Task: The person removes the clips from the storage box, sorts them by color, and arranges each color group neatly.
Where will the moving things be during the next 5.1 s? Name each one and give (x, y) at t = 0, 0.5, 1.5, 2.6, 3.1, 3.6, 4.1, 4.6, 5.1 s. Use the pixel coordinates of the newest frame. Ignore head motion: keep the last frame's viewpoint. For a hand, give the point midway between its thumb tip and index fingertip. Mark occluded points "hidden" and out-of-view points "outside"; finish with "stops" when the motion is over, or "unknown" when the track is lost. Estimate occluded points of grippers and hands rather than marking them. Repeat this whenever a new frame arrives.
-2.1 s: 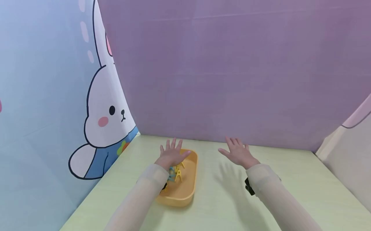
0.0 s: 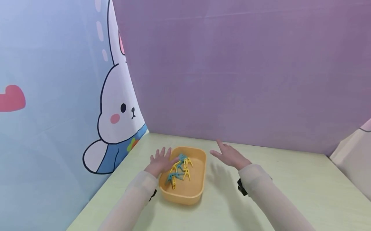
yellow clothes clip: (187, 173) (187, 173) (187, 173) (187, 173) (187, 173) (187, 173) (185, 176) (182, 177) (180, 179)
right hand: (214, 145) (207, 146) (194, 149) (188, 158) (189, 170) (187, 174) (187, 170) (183, 176) (181, 177)

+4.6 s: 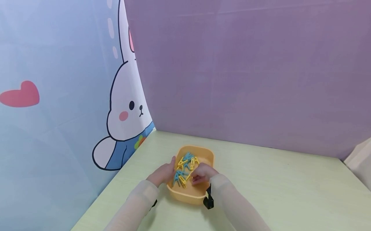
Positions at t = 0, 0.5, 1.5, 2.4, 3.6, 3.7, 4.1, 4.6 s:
yellow clothes clip: (189, 176) (188, 179) (185, 181) (184, 180) (192, 163) (194, 163) (200, 159) (208, 155)
right hand: (190, 176) (188, 176) (185, 182) (185, 180) (192, 165) (194, 164) (200, 162) (208, 158)

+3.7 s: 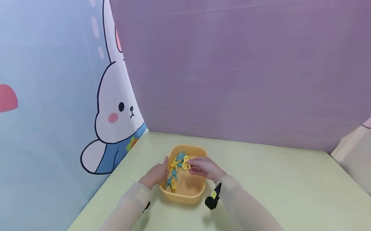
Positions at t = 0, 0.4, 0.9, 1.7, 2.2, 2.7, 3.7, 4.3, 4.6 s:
yellow clothes clip: (186, 162) (192, 158) (201, 154) (213, 154) (216, 158) (218, 164) (218, 172) stops
right hand: (186, 163) (193, 160) (200, 156) (213, 157) (216, 161) (218, 166) (219, 174) stops

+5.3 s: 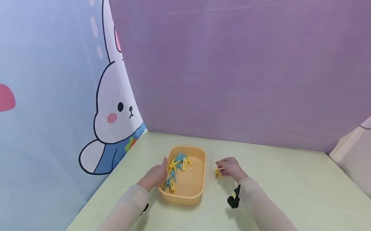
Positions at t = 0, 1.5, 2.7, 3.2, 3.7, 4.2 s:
right hand: (216, 165) (188, 166) (177, 174) (173, 179) (171, 184) (170, 186)

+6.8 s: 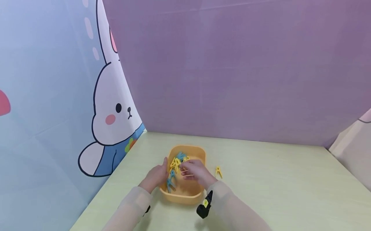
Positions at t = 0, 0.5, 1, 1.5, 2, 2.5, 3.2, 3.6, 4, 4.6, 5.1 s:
yellow clothes clip: (177, 165) (183, 162) (189, 159) (195, 157) (201, 155) (205, 154) (211, 154) (218, 156) (221, 157) (224, 158) (226, 159)
right hand: (179, 167) (185, 163) (191, 163) (196, 161) (202, 159) (206, 159) (211, 159) (218, 160) (222, 162) (225, 163) (226, 164)

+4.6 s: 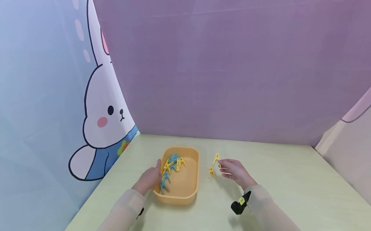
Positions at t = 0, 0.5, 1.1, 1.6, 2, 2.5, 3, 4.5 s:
yellow clothes clip: (217, 158) (218, 159) (220, 161) (222, 165) (222, 167) (221, 169) (220, 171) (220, 172)
right hand: (217, 163) (219, 164) (221, 165) (223, 169) (224, 171) stops

